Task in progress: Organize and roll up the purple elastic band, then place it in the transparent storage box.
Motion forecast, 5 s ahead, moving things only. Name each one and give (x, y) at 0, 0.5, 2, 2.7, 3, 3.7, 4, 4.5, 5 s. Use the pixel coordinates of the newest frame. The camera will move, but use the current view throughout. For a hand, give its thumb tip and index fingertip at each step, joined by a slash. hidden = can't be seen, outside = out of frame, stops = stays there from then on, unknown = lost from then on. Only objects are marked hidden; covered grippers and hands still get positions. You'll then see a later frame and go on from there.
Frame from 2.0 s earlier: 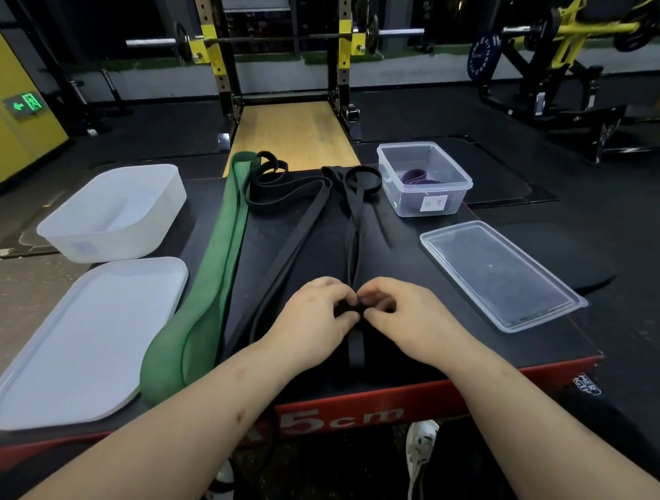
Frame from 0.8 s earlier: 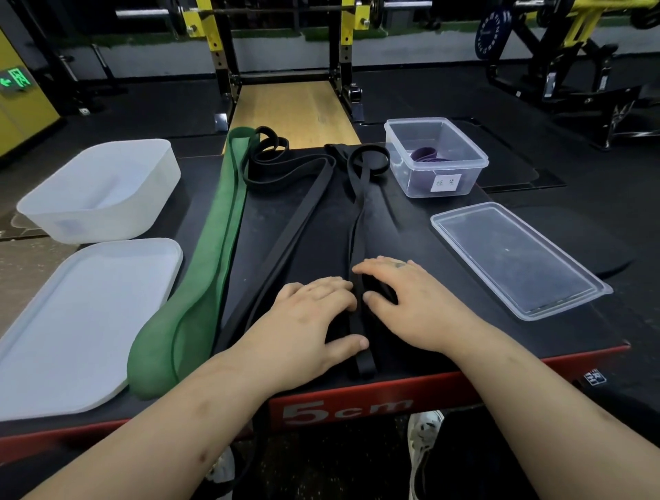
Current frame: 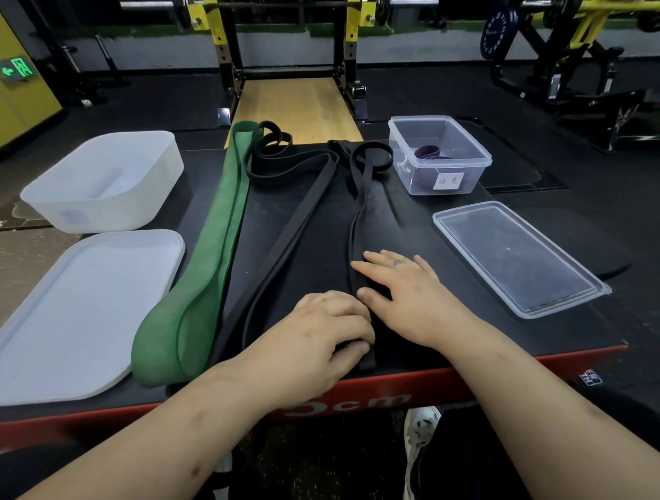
thin black elastic band: (357, 237) (358, 236) (358, 237) (359, 235) (358, 233) (359, 225) (360, 223) (360, 222) (356, 228)
left hand: (368, 344)/(375, 342) (376, 370)/(372, 355) (372, 353)/(369, 334) (368, 343)/(372, 313) (364, 332)/(369, 314) (364, 315)/(369, 292) (366, 326)/(371, 289) (363, 314)/(367, 286) (367, 326)/(370, 303)
right hand: (359, 285)/(351, 256) (361, 286)/(351, 258) (370, 327)/(358, 328) (369, 330)/(361, 322) (368, 328)/(360, 318) (364, 323)/(357, 305) (365, 314)/(355, 294) (364, 324)/(356, 291) (371, 333)/(362, 310)

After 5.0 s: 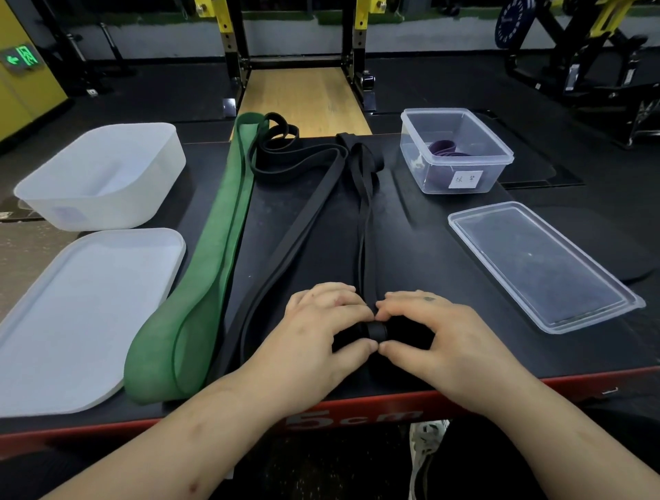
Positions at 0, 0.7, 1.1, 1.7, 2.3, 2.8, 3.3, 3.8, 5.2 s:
left hand: (377, 339)/(381, 313) (376, 340)/(378, 305) (376, 323)/(376, 296) (371, 315)/(371, 281) (377, 320)/(377, 277) (374, 318)/(374, 280) (383, 345)/(382, 308) (382, 336)/(381, 303) (383, 337)/(380, 299)
right hand: (381, 347)/(372, 322) (379, 325)/(367, 311) (380, 319)/(370, 298) (370, 318)/(358, 280) (376, 314)/(364, 281) (375, 323)/(363, 282) (383, 353)/(367, 316) (382, 343)/(365, 313) (381, 348)/(367, 303)

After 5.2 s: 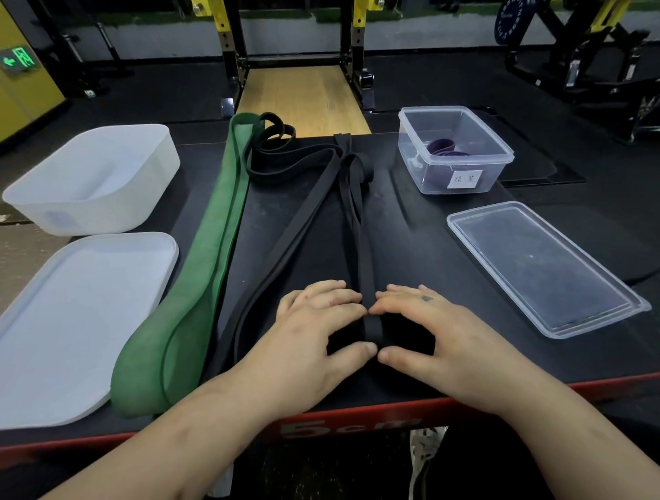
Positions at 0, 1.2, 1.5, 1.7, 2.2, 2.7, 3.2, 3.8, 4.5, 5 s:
thin black elastic band: (362, 245) (358, 248) (359, 249) (359, 248) (359, 245) (361, 247) (358, 263) (358, 261) (356, 259) (356, 271)
left hand: (379, 345)/(377, 304) (379, 356)/(379, 307) (379, 345)/(373, 303) (376, 338)/(371, 300) (377, 342)/(375, 284) (379, 338)/(377, 283) (386, 359)/(378, 320) (380, 355)/(377, 301) (383, 344)/(374, 287) (378, 367)/(374, 312)
right hand: (377, 356)/(363, 310) (382, 341)/(361, 307) (380, 345)/(366, 313) (376, 353)/(366, 309) (376, 326)/(363, 289) (379, 322)/(364, 283) (382, 379)/(365, 316) (384, 341)/(361, 306) (381, 341)/(364, 293) (381, 351)/(362, 318)

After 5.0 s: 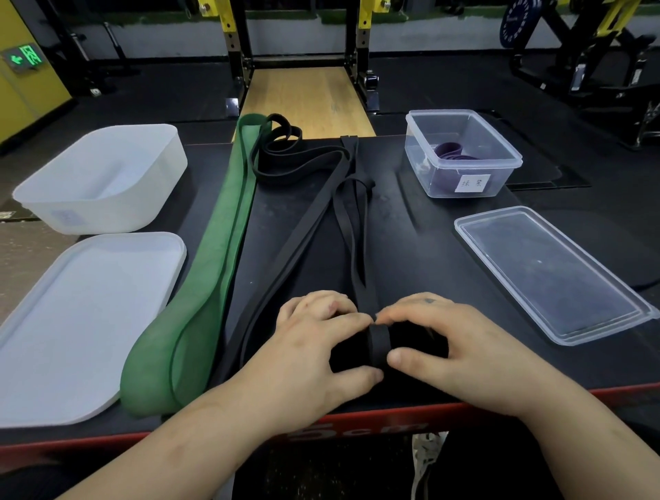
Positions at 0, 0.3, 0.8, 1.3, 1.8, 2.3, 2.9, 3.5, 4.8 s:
thin black elastic band: (365, 274) (359, 279) (366, 278) (363, 267) (363, 251) (368, 257) (370, 255) (369, 256) (372, 223)
left hand: (387, 371)/(383, 316) (384, 368)/(378, 311) (389, 368)/(383, 315) (388, 365)/(383, 314) (385, 359)/(377, 310) (387, 363)/(377, 313) (387, 360)/(377, 311) (385, 360)/(377, 315) (370, 231)/(359, 243)
right hand: (390, 355)/(371, 321) (388, 281)/(371, 278) (377, 279)/(356, 253) (370, 238)/(354, 220) (370, 157)/(359, 135) (379, 163)/(365, 159) (366, 169)/(381, 150) (369, 164)/(376, 142) (379, 142)/(367, 135)

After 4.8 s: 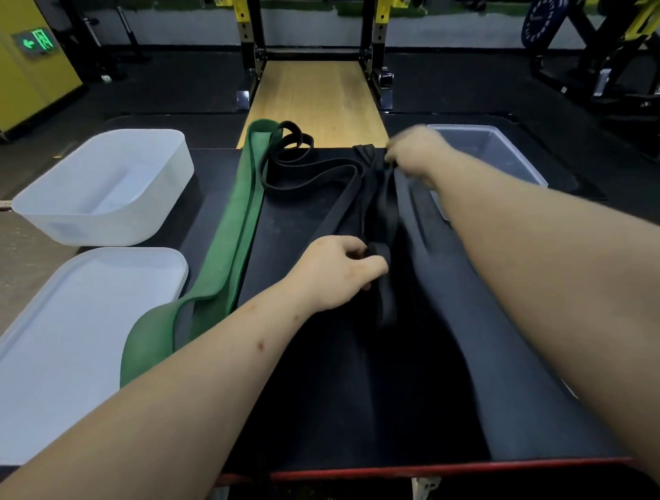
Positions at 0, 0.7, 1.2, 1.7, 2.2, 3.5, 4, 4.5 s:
thin black elastic band: (384, 247) (385, 258) (378, 271) (379, 281) (374, 276) (375, 300) (378, 292) (372, 295)
left hand: (383, 263)/(370, 274) (391, 279)/(371, 279) (384, 338)/(380, 306) (388, 350)/(389, 325) (381, 349)/(383, 309) (385, 405)/(390, 336) (384, 405)/(389, 337) (385, 415)/(389, 344)
right hand: (395, 159)/(382, 150) (372, 238)/(397, 250) (393, 240)/(389, 249) (368, 253)/(379, 262) (374, 235)/(379, 240) (357, 258)/(368, 233) (392, 233)/(394, 189) (368, 242)/(362, 201)

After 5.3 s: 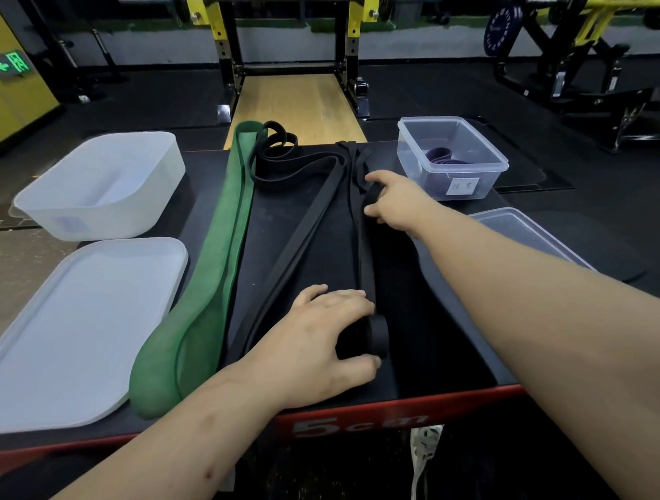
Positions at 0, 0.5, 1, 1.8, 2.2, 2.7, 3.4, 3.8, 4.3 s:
thin black elastic band: (366, 266) (370, 260) (370, 262) (359, 255) (360, 255) (361, 249) stops
left hand: (381, 357)/(380, 301) (380, 356)/(379, 299) (380, 355)/(380, 299) (379, 355)/(377, 300) (379, 348)/(375, 307) (378, 341)/(376, 289) (379, 336)/(372, 283) (385, 338)/(374, 297) (384, 341)/(382, 286)
right hand: (369, 212)/(365, 181) (379, 192)/(355, 156) (369, 215)/(377, 195) (373, 300)/(355, 271) (381, 359)/(370, 313) (377, 333)/(362, 294) (375, 356)/(363, 294) (377, 357)/(360, 302) (381, 327)/(363, 302)

